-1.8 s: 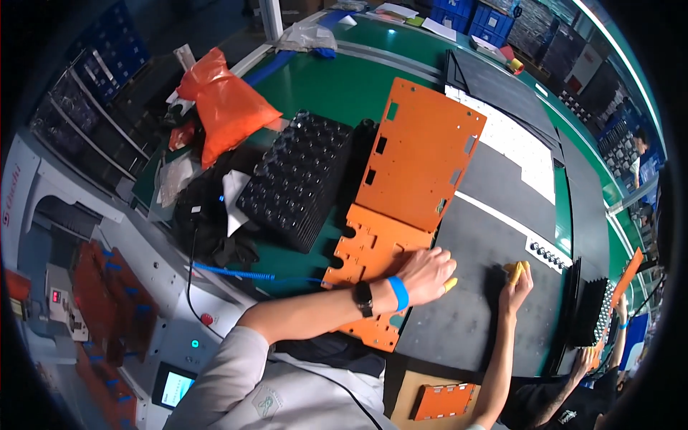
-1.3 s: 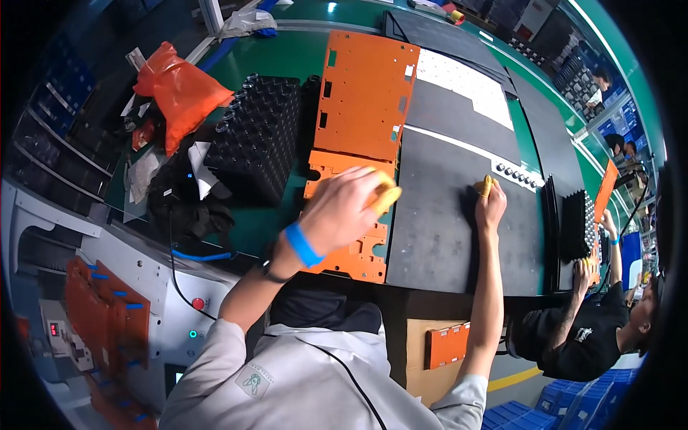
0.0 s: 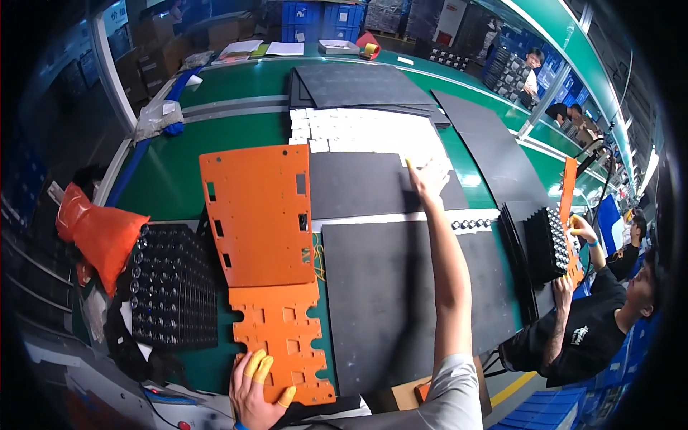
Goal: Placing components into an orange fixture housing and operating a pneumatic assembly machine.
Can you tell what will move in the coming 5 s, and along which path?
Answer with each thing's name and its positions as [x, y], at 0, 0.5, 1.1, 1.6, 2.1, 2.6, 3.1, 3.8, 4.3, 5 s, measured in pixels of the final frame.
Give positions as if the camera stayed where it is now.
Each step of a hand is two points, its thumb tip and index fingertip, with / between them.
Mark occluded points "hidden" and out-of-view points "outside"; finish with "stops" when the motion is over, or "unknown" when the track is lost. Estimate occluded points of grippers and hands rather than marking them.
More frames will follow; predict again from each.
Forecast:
stack of small white plates: [428, 161] [417, 168] [369, 203] [357, 206] [325, 281] [340, 273] [351, 274] [358, 281] [350, 274] [375, 292]
left hand: [295, 385]/[269, 359] [296, 384]/[271, 360] [289, 379]/[268, 356] [313, 393]/[301, 367] [312, 247]/[345, 259] [338, 247]/[361, 255] [333, 246]/[363, 253] [360, 255]/[370, 271] [339, 245]/[371, 257] [384, 275]/[395, 285]
right hand: [408, 160]/[437, 153] [406, 170]/[431, 163] [362, 213]/[385, 191] [354, 201]/[354, 195] [344, 219]/[341, 214] [371, 194]/[371, 190] [359, 245]/[355, 238] [386, 186]/[390, 184] [366, 224]/[368, 216] [443, 165]/[458, 162]

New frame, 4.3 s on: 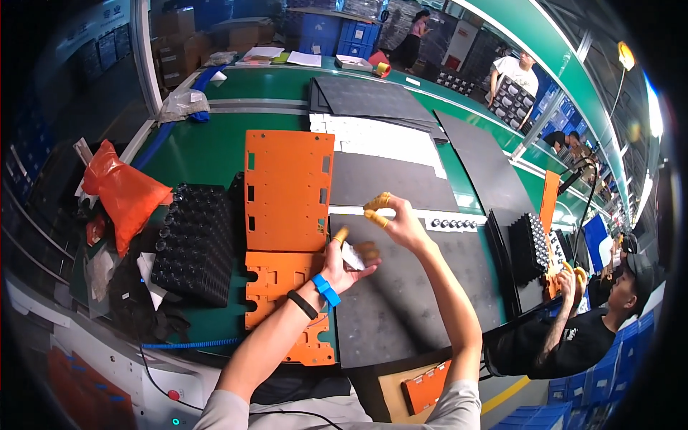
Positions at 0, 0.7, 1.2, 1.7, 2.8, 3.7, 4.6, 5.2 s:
stack of small white plates: [351, 256] [372, 273] [360, 266] [364, 268] [356, 264] [357, 266] [355, 264] [353, 260]
small white square plate: hidden hidden [390, 192] [375, 201] hidden hidden hidden hidden
left hand: [345, 230]/[371, 243] [381, 258]/[390, 268] [366, 252]/[376, 259] [365, 262]/[379, 256] [358, 241]/[372, 255] [356, 241]/[372, 256] [357, 238]/[371, 251] [342, 229]/[369, 242]
right hand: [370, 212]/[371, 207] [437, 178]/[451, 176] [378, 211]/[391, 196] [377, 198]/[376, 191] [419, 178]/[424, 175] [415, 178]/[425, 168] [373, 213]/[381, 192] [383, 199]/[385, 196]

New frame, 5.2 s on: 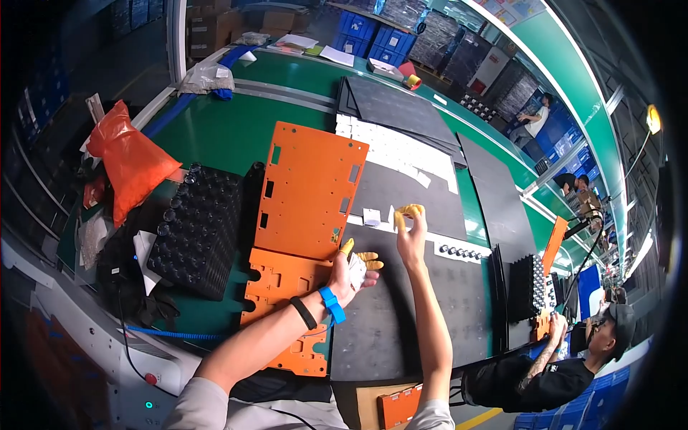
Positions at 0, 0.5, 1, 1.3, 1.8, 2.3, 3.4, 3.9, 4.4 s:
stack of small white plates: [357, 272] [362, 275] [374, 275] [348, 264] [334, 253] hidden [304, 278] [269, 311] [263, 317]
small black lens: hidden hidden hidden hidden hidden [154, 229] [341, 285] [313, 300] [296, 311]
left hand: [352, 238]/[377, 256] [365, 247]/[380, 265] [385, 255]/[400, 261] [353, 233]/[364, 241] [329, 223]/[338, 241] [323, 226]/[341, 234] [297, 285]/[310, 259] [291, 316]/[298, 282] [283, 321]/[289, 294]
right hand: [398, 215]/[401, 212] [375, 215]/[376, 207] [413, 207]/[415, 207] [375, 222]/[376, 220] [329, 221]/[327, 212] [175, 223]/[202, 220] [343, 289]/[343, 273] [318, 306]/[318, 287] [297, 323]/[304, 303]

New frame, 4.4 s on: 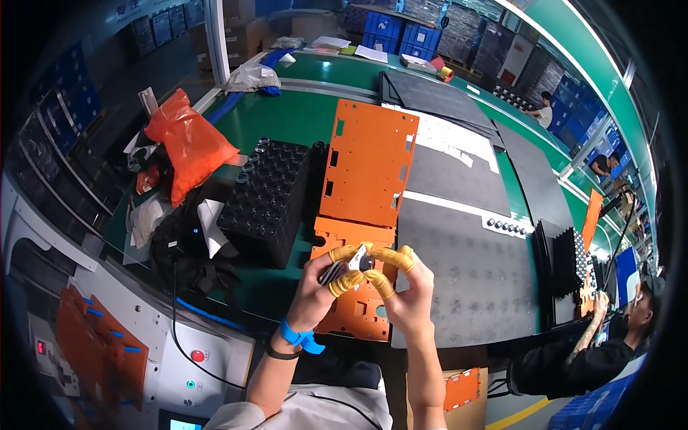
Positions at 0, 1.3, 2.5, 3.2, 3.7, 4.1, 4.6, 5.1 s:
stack of small white plates: [333, 272] [325, 297] [323, 288] stops
small white square plate: [358, 259] [393, 253] hidden [382, 252] stops
small black lens: hidden hidden hidden [232, 193] [303, 222] [350, 289] [339, 292] [337, 296]
left hand: [354, 273]/[358, 250] [318, 271]/[345, 271] [327, 285]/[338, 280] [327, 285]/[337, 279] [318, 278]/[339, 285] [314, 272]/[342, 272] [309, 278]/[338, 269] [318, 287]/[337, 269]
right hand: [367, 276]/[375, 252] [405, 257]/[402, 262] [289, 218]/[304, 214] [252, 183]/[267, 183] [299, 234]/[314, 221] [353, 298]/[351, 285] [344, 302]/[344, 291] [340, 305]/[349, 297]

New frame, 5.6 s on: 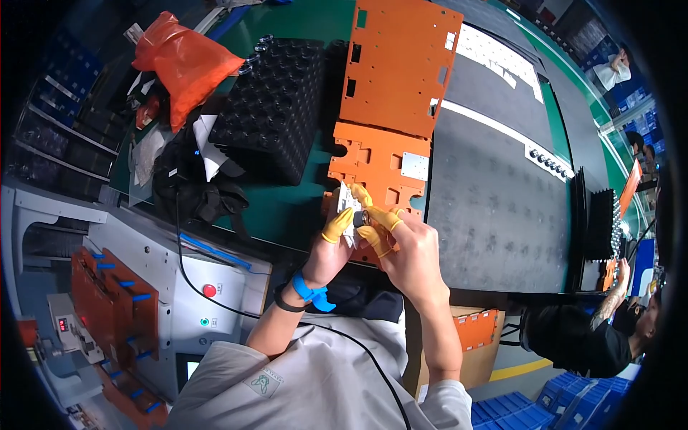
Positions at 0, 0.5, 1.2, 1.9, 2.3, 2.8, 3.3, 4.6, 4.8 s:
stack of small white plates: [346, 212] [353, 213] [355, 207] [348, 208] [348, 215] [352, 217] [357, 222] [347, 214] [353, 212]
small white square plate: hidden hidden hidden [368, 204] [374, 214] [379, 218] [393, 235] [427, 201] [393, 213]
small black lens: [360, 218] [364, 219] [375, 200] [378, 209] [385, 216] [390, 221] [402, 231] [405, 213] [405, 210]
left hand: [338, 210]/[362, 190] [344, 211]/[364, 191] [350, 211]/[375, 188] [352, 211]/[371, 190] [359, 230]/[367, 193] [368, 238]/[377, 198] [355, 218]/[373, 202] [347, 199]/[384, 194] [358, 206]/[389, 202]
right hand: [370, 235]/[375, 217] [367, 235]/[376, 219] [373, 213]/[385, 193] [376, 220]/[387, 202] [383, 228]/[393, 207] [387, 232]/[402, 209] [401, 235]/[417, 216] [430, 203]/[435, 200] [407, 221]/[412, 195]

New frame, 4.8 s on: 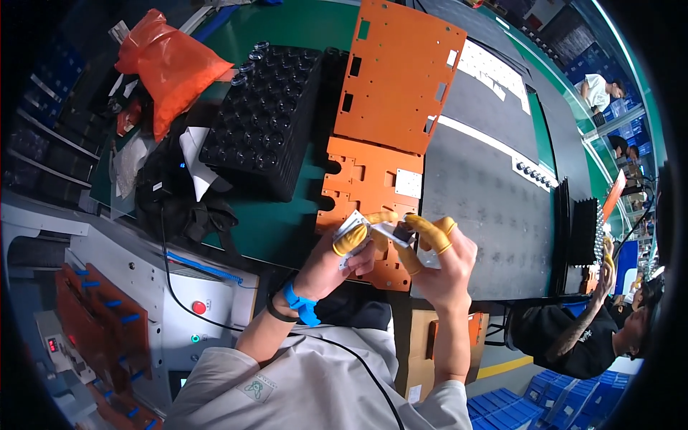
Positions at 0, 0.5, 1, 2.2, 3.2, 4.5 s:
stack of small white plates: [350, 232] [352, 240] [355, 249] [356, 255] [345, 221] [350, 232]
small white square plate: [391, 234] [382, 241] [384, 245] [401, 220] hidden [404, 222]
small black lens: [403, 231] [395, 246] [394, 245] hidden hidden hidden
left hand: [357, 227]/[385, 221] [382, 256]/[382, 221] [390, 262]/[380, 226] [376, 255]/[377, 237] [360, 227]/[365, 226] [331, 215]/[361, 221]
right hand: [404, 241]/[411, 218] [397, 258]/[406, 237] [394, 259]/[406, 241] [406, 216]/[411, 232] [344, 184]/[365, 188] [358, 159]/[375, 142]

